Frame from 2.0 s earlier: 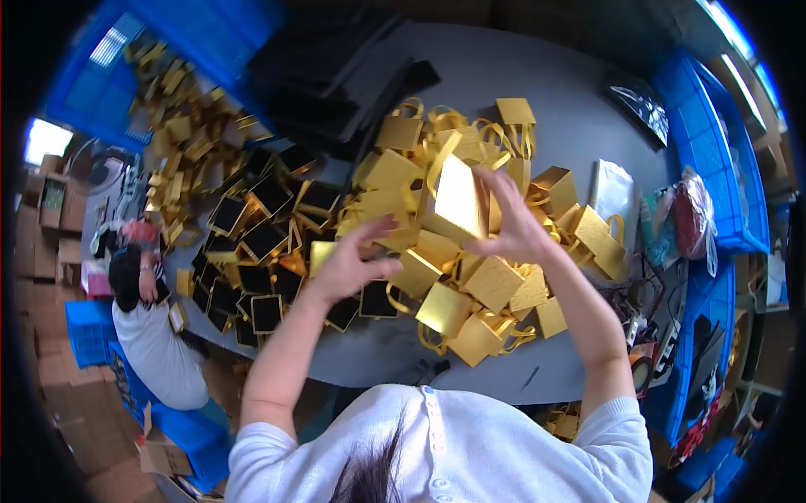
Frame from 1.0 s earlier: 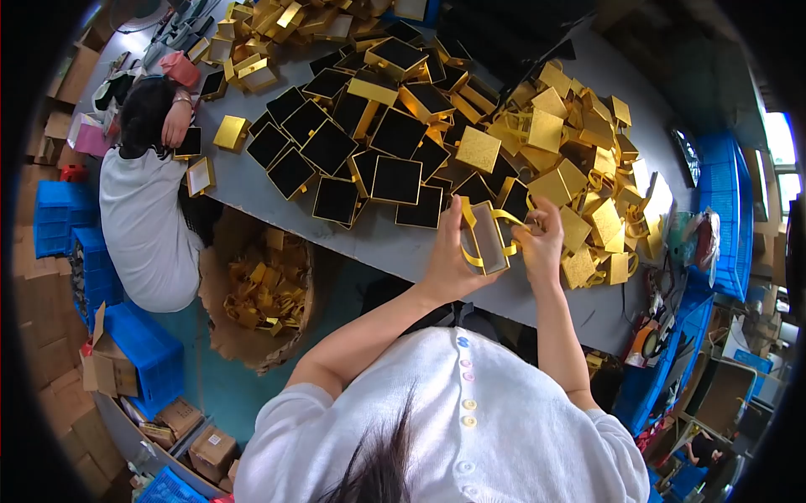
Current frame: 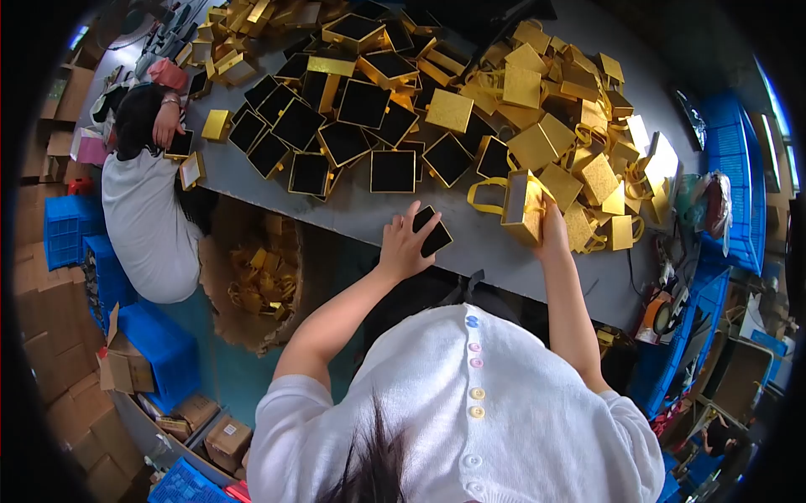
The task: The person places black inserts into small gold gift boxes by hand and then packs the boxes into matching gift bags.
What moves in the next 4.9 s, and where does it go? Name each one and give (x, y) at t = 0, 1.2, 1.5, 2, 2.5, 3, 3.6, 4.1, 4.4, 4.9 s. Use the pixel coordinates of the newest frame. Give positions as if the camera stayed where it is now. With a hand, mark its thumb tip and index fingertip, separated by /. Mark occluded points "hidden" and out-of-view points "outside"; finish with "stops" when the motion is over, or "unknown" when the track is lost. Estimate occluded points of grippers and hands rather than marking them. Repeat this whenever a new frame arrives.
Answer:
gold gift bag sleeve with ribbon handles: (524, 206) (490, 228) (431, 249) hidden hidden hidden hidden hidden hidden hidden
gold box tray with black insert: (431, 231) (453, 241) hidden hidden hidden hidden hidden hidden hidden hidden
gold gift bag sleeve with ribbon handles: hidden hidden hidden (526, 133) (474, 194) (480, 200) (514, 194) (517, 192) (495, 194) (491, 192)
gold box tray with black insert: (393, 171) (393, 171) (393, 171) (393, 171) (393, 171) (393, 171) (393, 171) (394, 181) (444, 180) (452, 201)
left hand: (432, 252)/(442, 211) (463, 266)/(456, 199) (420, 241)/(415, 217) (424, 261)/(414, 233) (505, 226)/(451, 152) (498, 233)/(468, 154) (419, 208)/(444, 160) (383, 210)/(406, 163) (456, 223)/(429, 148) (442, 231)/(447, 170)
right hand: (546, 190)/(530, 188) (497, 190)/(492, 203) (448, 230)/(438, 209) (532, 153)/(528, 107) (518, 172)/(501, 143) (502, 201)/(488, 167) (525, 169)/(504, 179) (538, 171)/(518, 175) (514, 165)/(500, 174) (501, 160)/(494, 173)

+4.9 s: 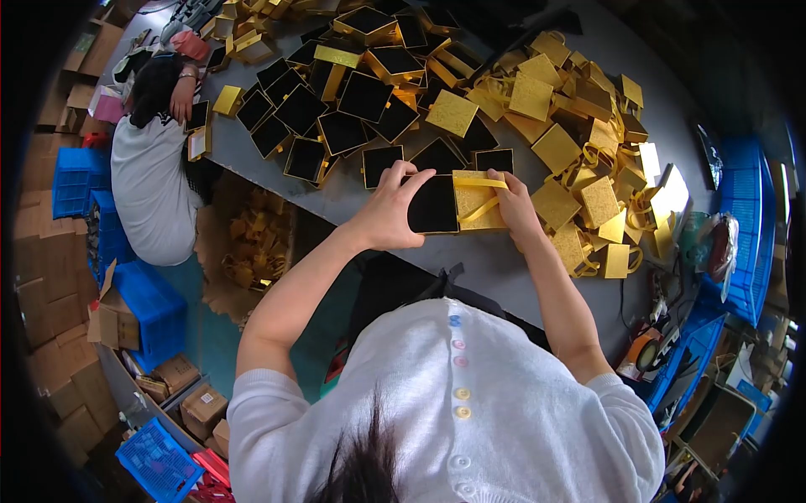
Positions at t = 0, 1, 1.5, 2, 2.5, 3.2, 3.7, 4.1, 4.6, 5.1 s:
gold gift bag sleeve with ribbon handles: (479, 200) (481, 199) (480, 200) (460, 203) (449, 200) (459, 203) (464, 196) (388, 226) hidden hidden
gold box tray with black insert: (432, 204) (439, 201) (429, 194) (415, 192) (401, 190) (410, 204) (416, 201) hidden hidden hidden
gold gift bag sleeve with ribbon handles: hidden hidden hidden hidden hidden hidden hidden hidden (492, 188) (459, 214)
left hand: (419, 232)/(433, 172) (456, 239)/(454, 178) (428, 229)/(423, 222) (447, 177)/(438, 178) (493, 228)/(483, 201) (386, 167)/(400, 176) (401, 168)/(407, 158) (374, 207)/(368, 174) (447, 245)/(428, 193) (474, 251)/(444, 180)
right hand: (492, 168)/(485, 180) (483, 177)/(491, 182) (480, 177)/(488, 182) (449, 194)/(479, 170) (447, 196)/(461, 175) (475, 171)/(475, 171) (478, 169)/(479, 165) (468, 236)/(456, 183) (495, 192)/(485, 166) (499, 147)/(481, 152)

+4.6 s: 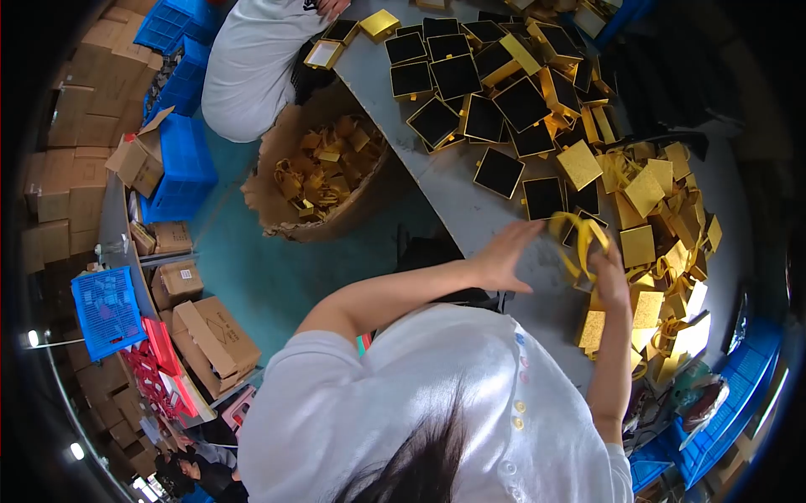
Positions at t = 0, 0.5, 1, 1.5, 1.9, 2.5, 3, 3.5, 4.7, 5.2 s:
gold gift bag sleeve with ribbon handles: (587, 249) (558, 256) (592, 245) (587, 241) (555, 252) hidden hidden hidden hidden hidden
gold box tray with black insert: (499, 172) (499, 172) (502, 190) (558, 220) hidden hidden hidden hidden hidden hidden
gold gift bag sleeve with ribbon handles: hidden hidden hidden hidden hidden (626, 259) (576, 258) (597, 265) (612, 237) (578, 252)
gold box tray with black insert: (544, 197) (544, 197) (544, 197) (544, 197) (544, 197) (544, 197) (544, 197) (544, 197) (552, 154) (559, 238)
left hand: (526, 274)/(539, 221) (551, 293)/(564, 221) (495, 212)/(514, 174) (539, 242)/(571, 188) (559, 261)/(579, 206) (491, 214)/(495, 196) (569, 289)/(592, 227) (552, 231)/(551, 176) (545, 197)/(552, 128) (549, 271)/(585, 214)
right hand: (589, 254)/(591, 227) (619, 223)/(600, 217) (616, 237)/(601, 225) (612, 227)/(601, 226) (573, 238)/(574, 233) (604, 284)/(651, 252) (602, 242)/(608, 224) (620, 266)/(608, 256) (641, 227)/(630, 224) (598, 231)/(590, 230)

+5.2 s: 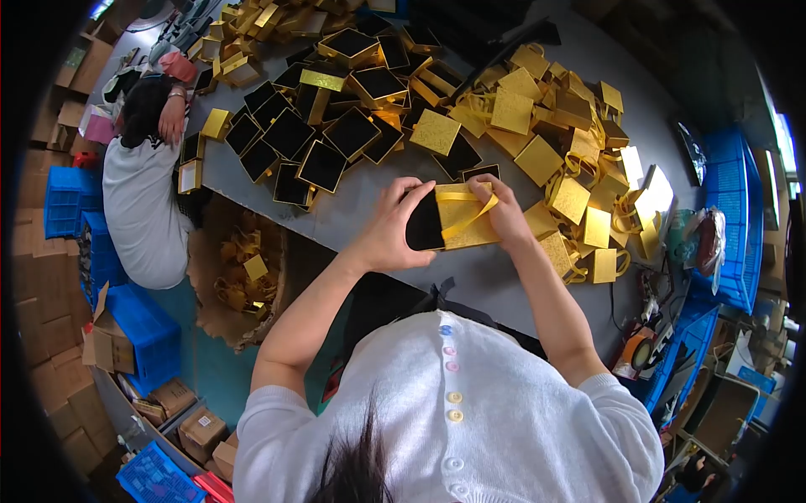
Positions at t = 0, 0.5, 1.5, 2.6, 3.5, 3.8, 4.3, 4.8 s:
gold gift bag sleeve with ribbon handles: (466, 215) (250, 247) hidden hidden hidden hidden hidden hidden
gold gift bag sleeve with ribbon handles: (554, 254) (546, 260) (434, 233) (538, 222) (422, 244) (262, 241) hidden hidden
gold box tray with black insert: (481, 175) (481, 175) (481, 175) (435, 219) hidden hidden hidden hidden
gold gift bag sleeve with ribbon handles: (540, 220) (540, 220) (540, 220) (540, 220) (540, 220) (532, 214) (429, 224) (409, 226)
left hand: (439, 253)/(437, 183) (280, 245)/(266, 233) (466, 255)/(442, 200) (432, 239)/(424, 189) (399, 236)/(398, 218) (286, 242)/(272, 227) (434, 249)/(437, 211) (445, 244)/(407, 196)
right hand: (470, 185)/(465, 188) (531, 261)/(549, 216) (455, 204)/(447, 184) (557, 204)/(540, 211) (488, 253)/(494, 207) (523, 236)/(536, 194) (458, 255)/(434, 218) (458, 160)/(445, 162)

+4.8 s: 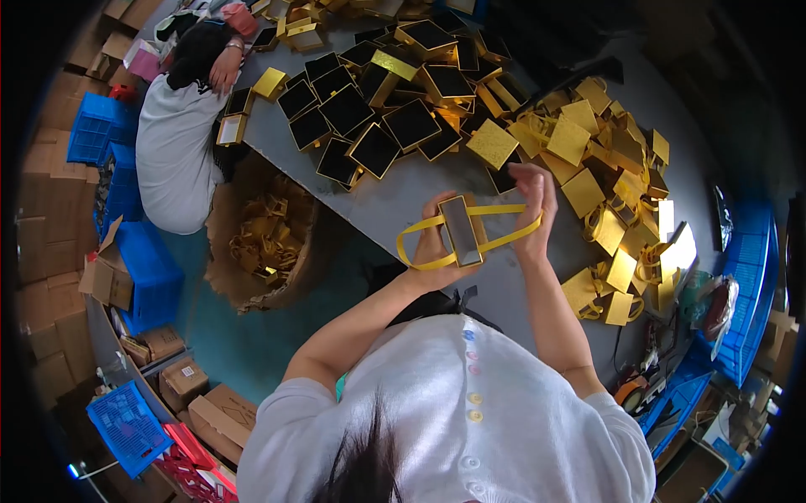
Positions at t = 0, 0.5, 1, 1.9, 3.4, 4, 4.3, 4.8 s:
gold gift bag sleeve with ribbon handles: (461, 231) (513, 203) (501, 223) hidden hidden hidden hidden hidden
gold box tray with black insert: (374, 150) (373, 145) (463, 226) hidden hidden hidden hidden hidden
gold gift bag sleeve with ribbon handles: hidden hidden hidden (591, 221) (534, 213) (530, 234) (526, 234) (485, 253)
gold box tray with black insert: (411, 124) (411, 124) (411, 124) (411, 124) (418, 123) (430, 226) (452, 221) hidden
left hand: (487, 256)/(464, 201) (383, 168)/(360, 126) (450, 248)/(474, 191) (416, 246)/(414, 217) (431, 147)/(416, 100) (436, 234)/(399, 201) (456, 248)/(444, 194) (488, 244)/(483, 199)
right hand: (521, 179)/(507, 177) (539, 186)/(523, 190) (520, 199)/(515, 201) (584, 236)/(611, 201) (559, 193)/(543, 196) (552, 214)/(544, 218) (538, 210)/(541, 214) (496, 225)/(500, 227)

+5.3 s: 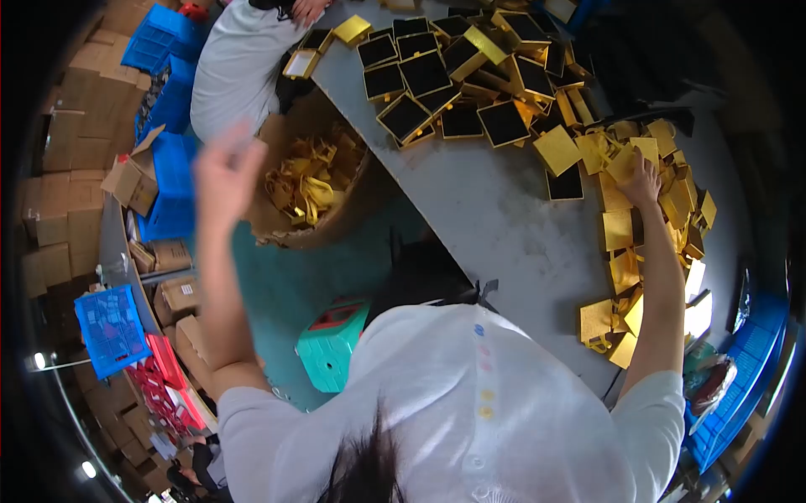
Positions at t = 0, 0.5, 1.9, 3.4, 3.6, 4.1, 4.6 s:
gold gift bag sleeve with ribbon handles: (625, 165) (622, 203) (507, 198) (570, 215) (564, 220) (521, 225) hidden
gold box tray with black insert: (404, 118) (404, 118) (404, 118) (454, 206) (456, 192) (488, 212) hidden
left hand: (254, 154)/(242, 137) (341, 185)/(332, 163) (520, 238)/(515, 174) (460, 228)/(439, 187) (462, 219)/(442, 170) (502, 237)/(511, 182) (375, 166)/(369, 149)
right hand: (622, 184)/(641, 144) (612, 220)/(644, 186) (535, 174)/(530, 154) (596, 207)/(577, 208) (586, 207)/(574, 212) (534, 210)/(531, 211) (594, 237)/(631, 205)

